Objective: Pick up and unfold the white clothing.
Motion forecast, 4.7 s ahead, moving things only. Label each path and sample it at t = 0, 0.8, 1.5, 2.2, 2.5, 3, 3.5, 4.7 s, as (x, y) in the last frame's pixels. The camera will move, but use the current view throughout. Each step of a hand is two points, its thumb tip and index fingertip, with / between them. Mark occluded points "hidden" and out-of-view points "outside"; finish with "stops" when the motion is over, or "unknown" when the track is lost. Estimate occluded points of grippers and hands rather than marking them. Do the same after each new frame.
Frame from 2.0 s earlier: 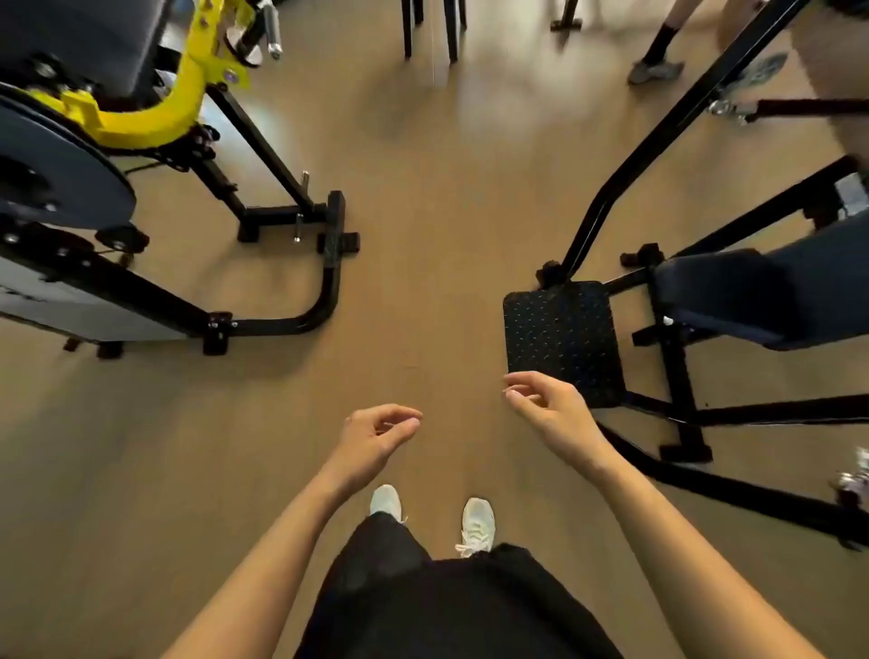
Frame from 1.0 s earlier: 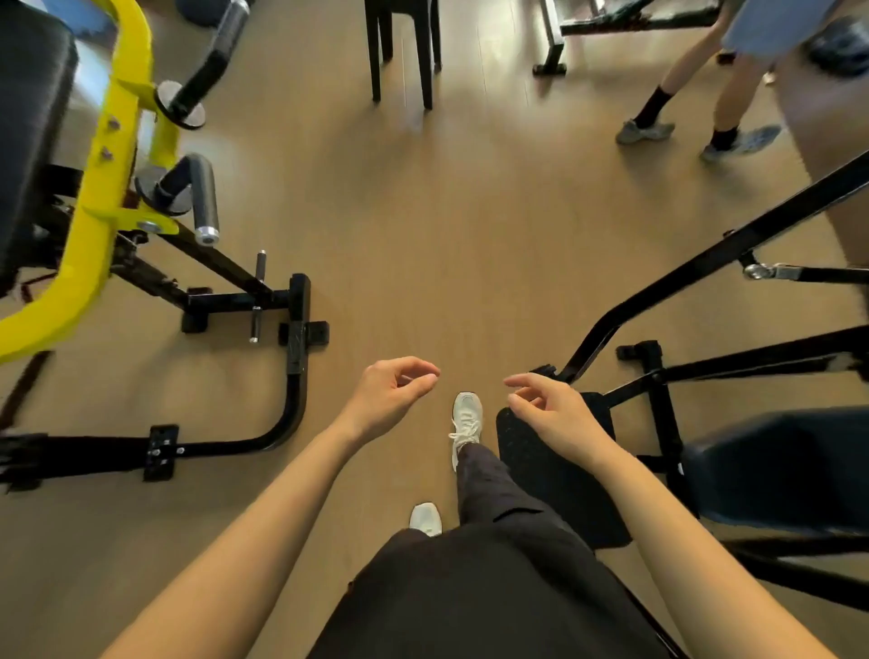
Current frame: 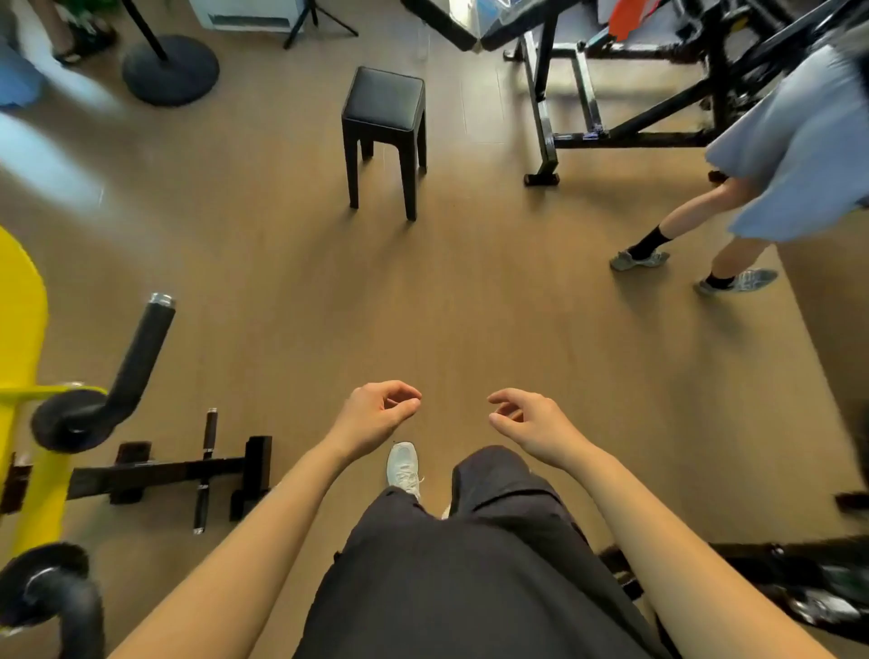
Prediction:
white clothing: (607, 11) (607, 11) (607, 11) (607, 11) (633, 16) (621, 14) outside outside
orange clothing: (626, 18) (626, 18) (626, 18) outside outside outside outside outside
left hand: (416, 402)/(421, 401) (480, 128)/(481, 133) outside outside outside outside outside outside
right hand: (490, 415)/(488, 402) (542, 130)/(537, 134) outside outside outside outside outside outside

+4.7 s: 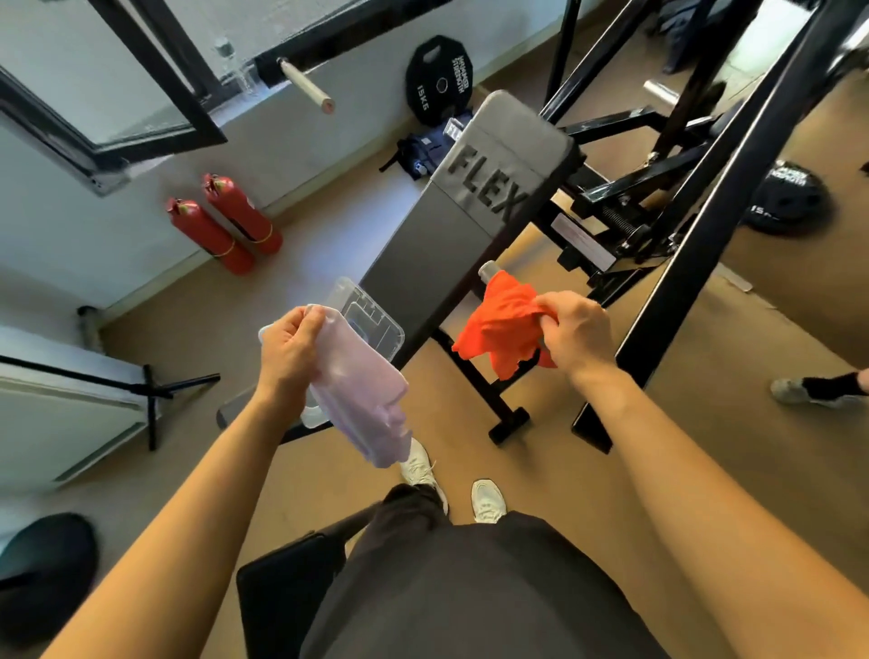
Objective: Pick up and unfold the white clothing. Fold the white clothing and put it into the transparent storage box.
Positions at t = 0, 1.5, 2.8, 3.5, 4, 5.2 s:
white clothing: (358, 387) (214, 339) (171, 375) (146, 414) (210, 433) (202, 460)
orange clothing: (504, 326) (482, 358) stops
left hand: (320, 309)/(336, 322) (132, 374)/(119, 398) (112, 404)/(113, 414) (69, 381)/(79, 375) (127, 417)/(120, 416) (145, 433)/(152, 431)
right hand: (546, 313)/(536, 299) (173, 215)/(184, 216) (107, 350)/(125, 352) (133, 447)/(149, 425) (234, 427)/(234, 428) (248, 471)/(251, 463)

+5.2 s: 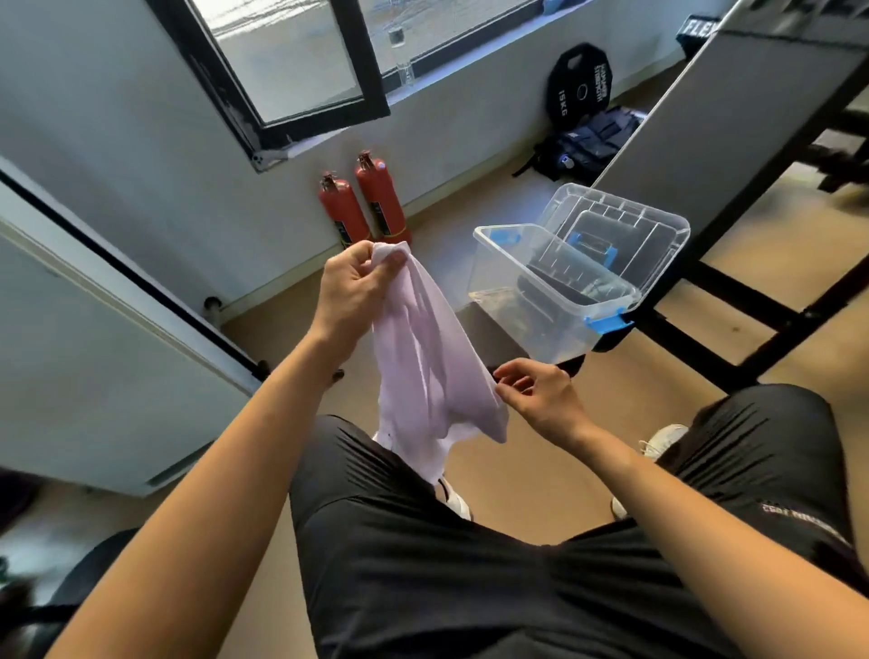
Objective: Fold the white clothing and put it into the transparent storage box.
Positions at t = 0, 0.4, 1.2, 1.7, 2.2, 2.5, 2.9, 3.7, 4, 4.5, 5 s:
white clothing: (425, 367) (389, 326) (407, 365) (407, 361) (470, 347) (515, 368) (570, 379) (593, 395) (596, 398) (604, 397) (592, 372)
left hand: (403, 250)/(400, 266) (347, 209)/(353, 221) (317, 281)/(322, 287) (316, 297)/(322, 298) (350, 326)/(355, 334) (383, 334)/(367, 345) (418, 379)/(448, 378) (489, 426)/(465, 412) (474, 380)/(462, 380) (474, 378)/(476, 384) (453, 314)/(450, 325)
right hand: (496, 389)/(497, 380) (445, 416)/(452, 383) (466, 347)/(469, 324) (452, 318)/(461, 323) (571, 238)/(578, 255) (647, 256)/(643, 278) (730, 260)/(720, 272) (771, 272)/(765, 280) (786, 285)/(777, 292) (781, 289)/(775, 293) (800, 293)/(803, 302)

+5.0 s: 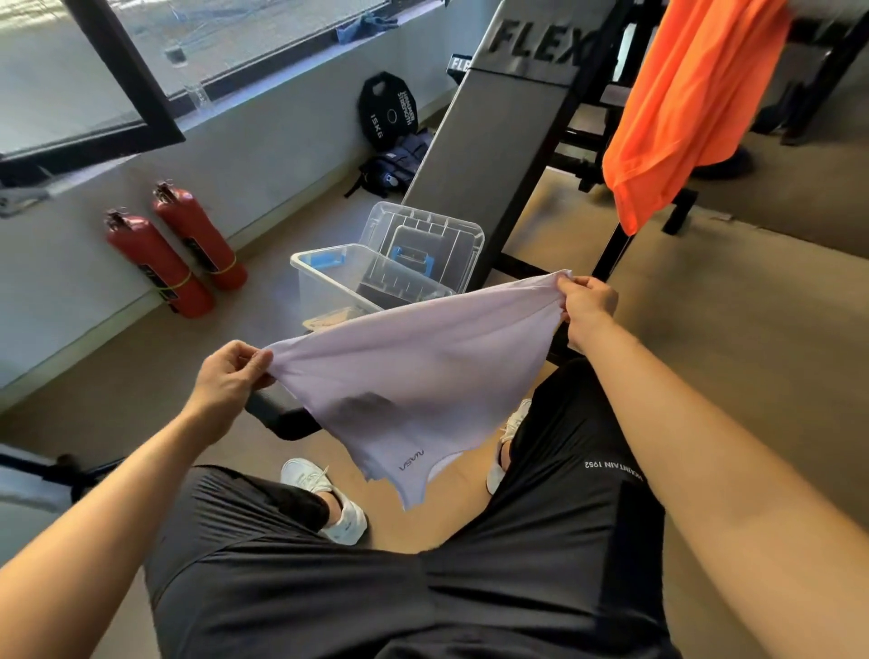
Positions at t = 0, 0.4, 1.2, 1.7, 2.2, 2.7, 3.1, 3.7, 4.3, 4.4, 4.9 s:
white clothing: (421, 378) (416, 373) (416, 424) (413, 450) (389, 426) (425, 400) (392, 399) (401, 395) (405, 433) (404, 434) (400, 406)
left hand: (272, 352)/(270, 364) (271, 339)/(267, 349) (364, 375)/(365, 375) (387, 389)/(398, 386) (352, 418)/(345, 397) (380, 433)/(381, 434) (322, 359)/(330, 366) (346, 358)/(346, 373) (354, 380)/(361, 394) (361, 382)/(369, 395) (396, 391)/(408, 398)
right hand: (559, 276)/(561, 283) (556, 279)/(573, 295) (448, 350)/(445, 352) (393, 409)/(397, 383) (410, 387)/(405, 378) (454, 333)/(452, 329) (463, 336)/(461, 333) (461, 354)/(462, 356) (444, 371)/(450, 376) (439, 373)/(445, 379) (393, 424)/(410, 396)

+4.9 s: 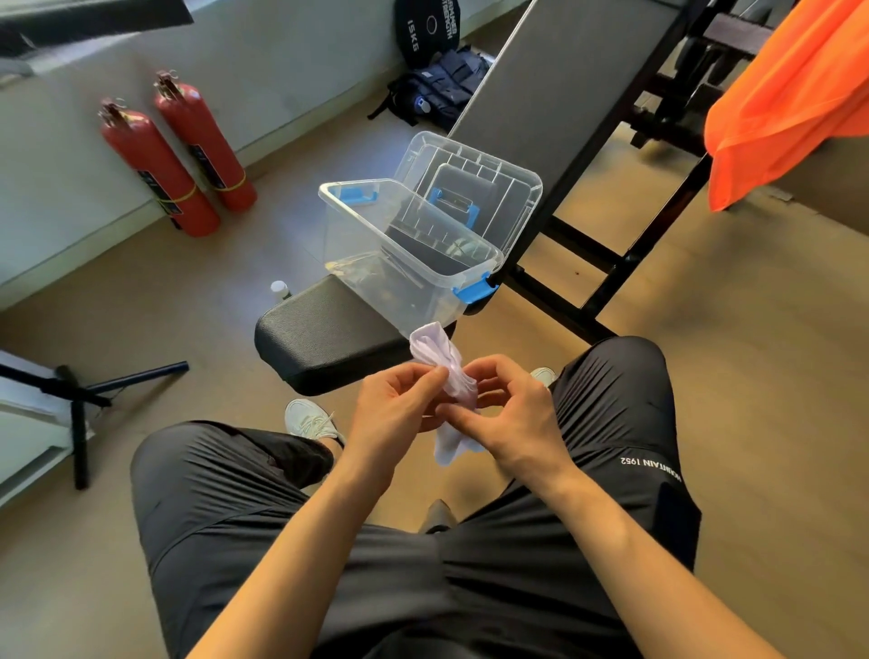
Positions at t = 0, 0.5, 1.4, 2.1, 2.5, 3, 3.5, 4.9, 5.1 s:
white clothing: (447, 387) (460, 399) (433, 359) (526, 342) (470, 363) (420, 383) (450, 396) (447, 431) (437, 438)
left hand: (444, 369)/(456, 379) (450, 392)/(448, 346) (428, 372)/(425, 332) (481, 406)/(481, 401) (416, 402)/(423, 397) (404, 359)/(407, 325) (431, 389)/(434, 328) (450, 373)/(450, 365) (452, 380)/(449, 368)
right hand: (439, 407)/(458, 376) (480, 374)/(482, 358) (488, 332)/(447, 317) (610, 245)/(590, 220) (579, 278)/(568, 258) (499, 371)/(507, 342) (458, 408)/(491, 333) (457, 387)/(454, 349) (456, 377)/(457, 363)

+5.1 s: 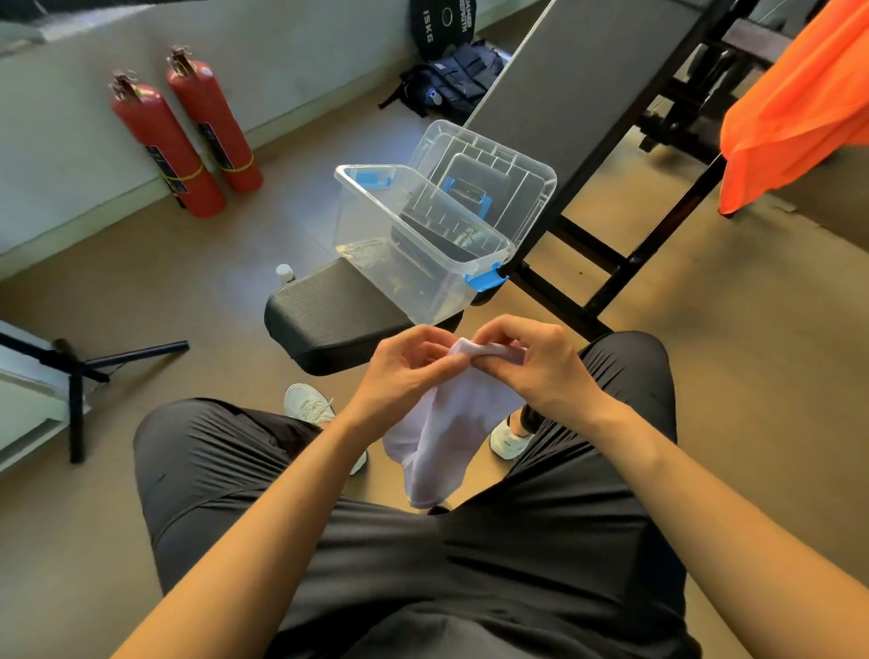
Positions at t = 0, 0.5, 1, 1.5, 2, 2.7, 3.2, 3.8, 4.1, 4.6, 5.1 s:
white clothing: (448, 419) (516, 345) (545, 337) (501, 367) (458, 378) (445, 396) (430, 416) (444, 425) (432, 415) (440, 418) (465, 411)
left hand: (465, 362)/(462, 351) (514, 396)/(480, 350) (466, 389)/(471, 381) (436, 439)/(453, 419) (417, 436)/(416, 381) (439, 410)/(422, 363) (411, 433)/(418, 386) (438, 431)/(426, 379) (413, 383)/(412, 389) (435, 393)/(431, 387) (437, 434)/(433, 404)
right hand: (470, 359)/(471, 345) (523, 294)/(532, 278) (609, 244)/(612, 244) (558, 264)/(560, 265) (543, 307)/(546, 306) (446, 426)/(447, 413) (463, 410)/(470, 361) (438, 405)/(444, 382) (456, 407)/(457, 367) (470, 386)/(482, 322) (489, 366)/(485, 341)

